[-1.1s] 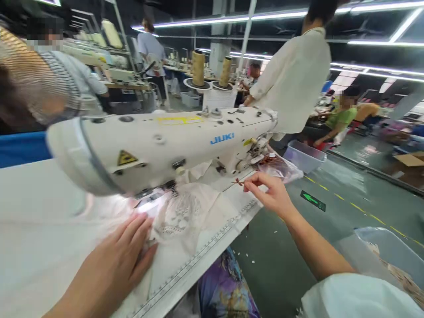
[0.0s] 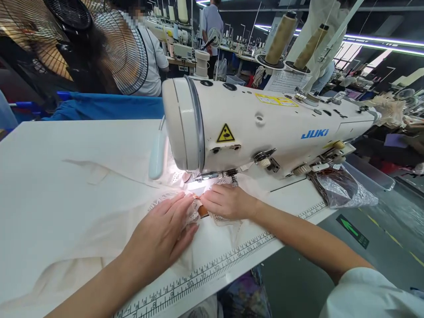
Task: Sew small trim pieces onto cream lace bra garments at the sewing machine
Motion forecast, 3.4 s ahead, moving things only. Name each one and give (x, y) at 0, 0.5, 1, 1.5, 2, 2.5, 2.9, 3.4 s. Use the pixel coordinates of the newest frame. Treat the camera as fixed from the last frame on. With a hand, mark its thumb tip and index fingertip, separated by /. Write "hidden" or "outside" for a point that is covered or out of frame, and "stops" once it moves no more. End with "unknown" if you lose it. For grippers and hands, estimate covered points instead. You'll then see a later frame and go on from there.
small brown ribbon bow: (197, 197) (197, 198) (198, 197) (200, 197) (201, 196) (200, 190) (199, 181) (200, 181)
cream lace bra: (185, 207) (186, 206) (188, 206) (188, 206) (190, 205) (190, 198) (190, 189) (191, 188)
left hand: (193, 224)/(198, 199) (189, 223)/(200, 203) (190, 225)/(200, 204) (190, 223)/(199, 205) (188, 224)/(199, 205) (189, 215)/(199, 197) (186, 203)/(197, 188) (185, 202)/(199, 187)
right hand: (208, 201)/(205, 201) (209, 200)/(207, 202) (211, 198)/(209, 200) (211, 211)/(205, 201) (211, 210)/(206, 200) (208, 204)/(206, 194) (208, 194)/(206, 185) (208, 191)/(206, 186)

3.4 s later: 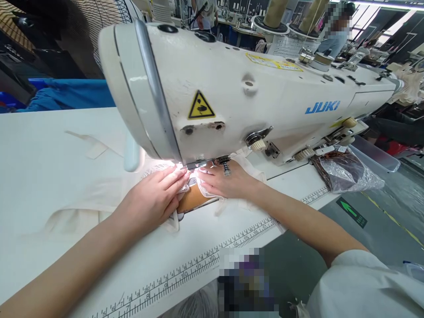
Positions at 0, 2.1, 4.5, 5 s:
left hand: (177, 193)/(191, 177) (177, 191)/(189, 178) (186, 192)/(191, 179) (187, 191)/(191, 178)
right hand: (201, 181)/(199, 176) (208, 173)/(202, 176) (206, 169)/(201, 181) (207, 173)/(200, 176)

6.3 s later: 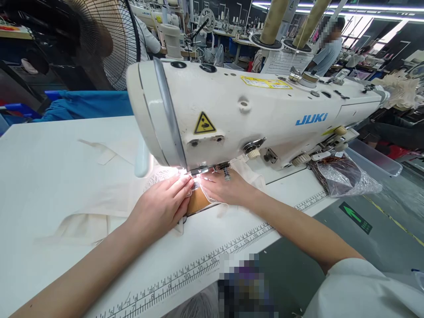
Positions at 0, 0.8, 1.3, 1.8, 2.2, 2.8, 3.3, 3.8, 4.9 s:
left hand: (191, 196)/(194, 183) (190, 196)/(195, 183) (189, 196)/(195, 183) (186, 195)/(194, 184) (181, 191)/(192, 184) (188, 192)/(194, 185) stops

